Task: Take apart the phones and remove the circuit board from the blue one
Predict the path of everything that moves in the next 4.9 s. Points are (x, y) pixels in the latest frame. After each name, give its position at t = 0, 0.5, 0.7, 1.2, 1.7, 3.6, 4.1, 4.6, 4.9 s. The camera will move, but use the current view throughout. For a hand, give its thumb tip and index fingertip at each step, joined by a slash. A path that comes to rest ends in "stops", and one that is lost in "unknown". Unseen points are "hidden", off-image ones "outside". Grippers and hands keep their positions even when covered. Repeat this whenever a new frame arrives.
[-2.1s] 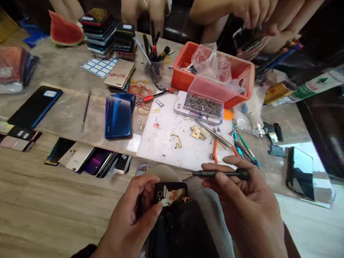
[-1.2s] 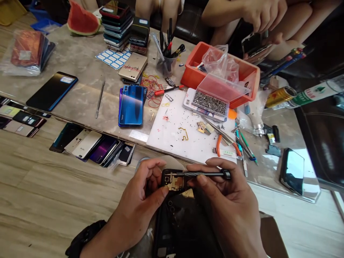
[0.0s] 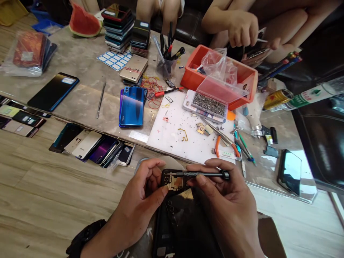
opened black phone: (171, 208) (171, 207) (171, 208) (168, 212) (167, 211) (175, 179) (175, 184) (176, 188) (174, 198)
black precision screwdriver: (202, 174) (202, 175) (202, 175) (185, 181) hidden hidden (202, 131) (209, 138) (209, 167)
right hand: (197, 170)/(206, 165) (197, 172)/(206, 166) (196, 173)/(206, 167) (183, 189)/(179, 188) (172, 195)/(158, 189) unknown

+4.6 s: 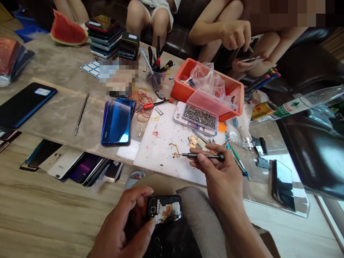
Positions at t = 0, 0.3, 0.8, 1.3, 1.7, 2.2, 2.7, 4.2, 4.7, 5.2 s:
opened black phone: (165, 224) (163, 239) outside outside outside outside outside hidden hidden hidden
black precision screwdriver: (201, 156) (202, 198) (191, 217) (190, 213) (195, 244) hidden hidden hidden hidden hidden
left hand: (149, 210)/(147, 190) (153, 215)/(149, 190) (154, 233)/(153, 197) (154, 235)/(153, 199) (154, 234)/(154, 199) (151, 233)/(153, 200) (151, 228)/(153, 199) unknown
right hand: (198, 152)/(207, 148) (197, 194)/(208, 183) (183, 218)/(194, 203) (182, 213)/(193, 199) (180, 230)/(185, 223) outside outside (201, 125)/(209, 124) (193, 122)/(200, 124) (208, 138)/(219, 136)

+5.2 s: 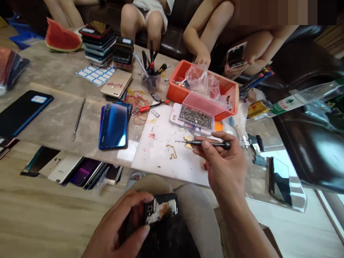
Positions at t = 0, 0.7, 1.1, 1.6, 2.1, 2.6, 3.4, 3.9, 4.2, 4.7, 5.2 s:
black precision screwdriver: hidden outside outside (192, 255) (190, 254) outside outside hidden hidden hidden hidden
right hand: (203, 140)/(214, 137) (189, 254)/(204, 254) (187, 257)/(198, 257) (185, 253)/(197, 249) (183, 250)/(195, 244) (185, 254)/(196, 251) (183, 257)/(191, 252) outside outside outside outside

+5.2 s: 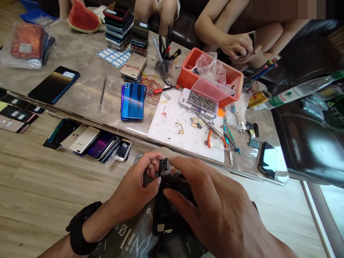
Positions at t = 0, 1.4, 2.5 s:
opened black phone: (163, 199) (165, 193) (171, 195)
left hand: (157, 179)/(162, 158) (159, 176)/(161, 157) (165, 169)/(162, 155)
right hand: (177, 189)/(165, 171) (186, 196)/(173, 192) (209, 155)/(220, 150)

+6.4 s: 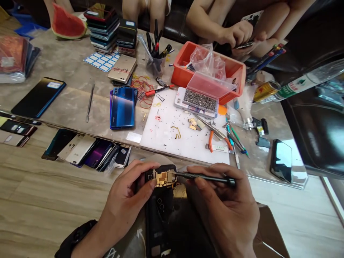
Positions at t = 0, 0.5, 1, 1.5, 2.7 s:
black precision screwdriver: (205, 178) (202, 177) (201, 179) (177, 170) hidden
left hand: (154, 175)/(158, 164) (154, 176)/(158, 165) (153, 176)/(159, 166) (152, 178)/(155, 163) (155, 178)/(149, 161)
right hand: (197, 175)/(211, 170) (193, 176)/(207, 170) (192, 179)/(203, 170) (175, 175)/(165, 165) (178, 178)/(167, 178)

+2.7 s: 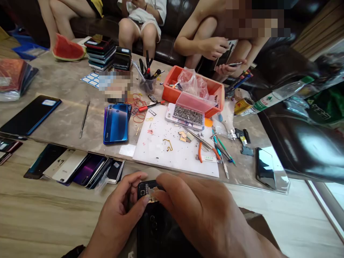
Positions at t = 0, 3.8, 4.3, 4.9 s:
opened black phone: (152, 217) hidden hidden (160, 202)
black precision screwdriver: hidden (188, 125) (185, 125) (205, 161)
right hand: (167, 192)/(156, 193) (186, 125)/(192, 124) (183, 124)/(189, 123) (198, 158)/(209, 157)

